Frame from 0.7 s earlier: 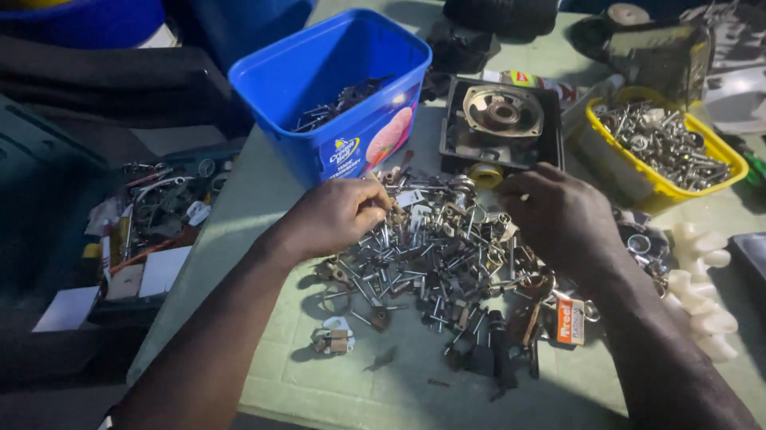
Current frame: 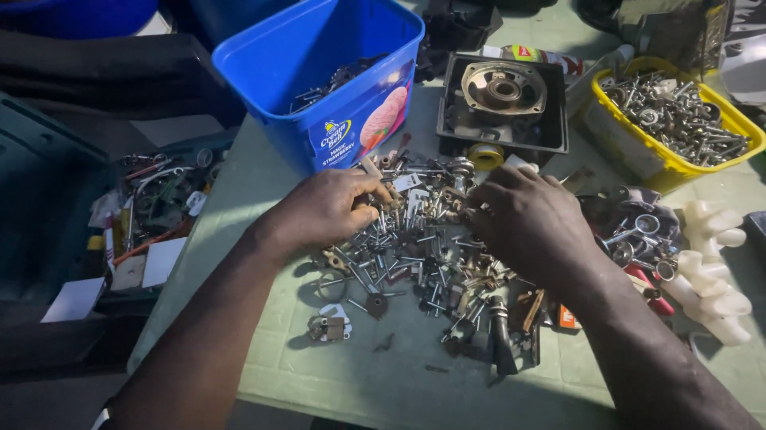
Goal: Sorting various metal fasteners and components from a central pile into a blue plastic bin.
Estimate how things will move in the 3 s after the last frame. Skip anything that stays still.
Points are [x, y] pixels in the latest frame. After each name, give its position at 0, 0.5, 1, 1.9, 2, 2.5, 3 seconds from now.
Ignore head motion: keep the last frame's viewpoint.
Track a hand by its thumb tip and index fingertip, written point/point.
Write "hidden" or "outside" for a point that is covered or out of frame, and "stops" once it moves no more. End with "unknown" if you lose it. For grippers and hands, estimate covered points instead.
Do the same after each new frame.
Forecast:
small silver screw: hidden hidden [384, 182] [389, 157] [380, 157] [391, 164] [434, 210]
short metal bolt: hidden hidden hidden hidden hidden [469, 237] [458, 207]
left hand: [376, 210]/[389, 202] [384, 211]/[386, 202] [373, 170]/[373, 194] [389, 178]/[400, 153] [382, 173]/[404, 161] [390, 186]/[417, 165] [430, 226]/[457, 204]
right hand: [473, 227]/[474, 213] [469, 271]/[471, 270] [472, 286]/[479, 290] [460, 288]/[485, 287] [461, 287]/[485, 285] [483, 254]/[487, 254] [466, 228]/[465, 231]

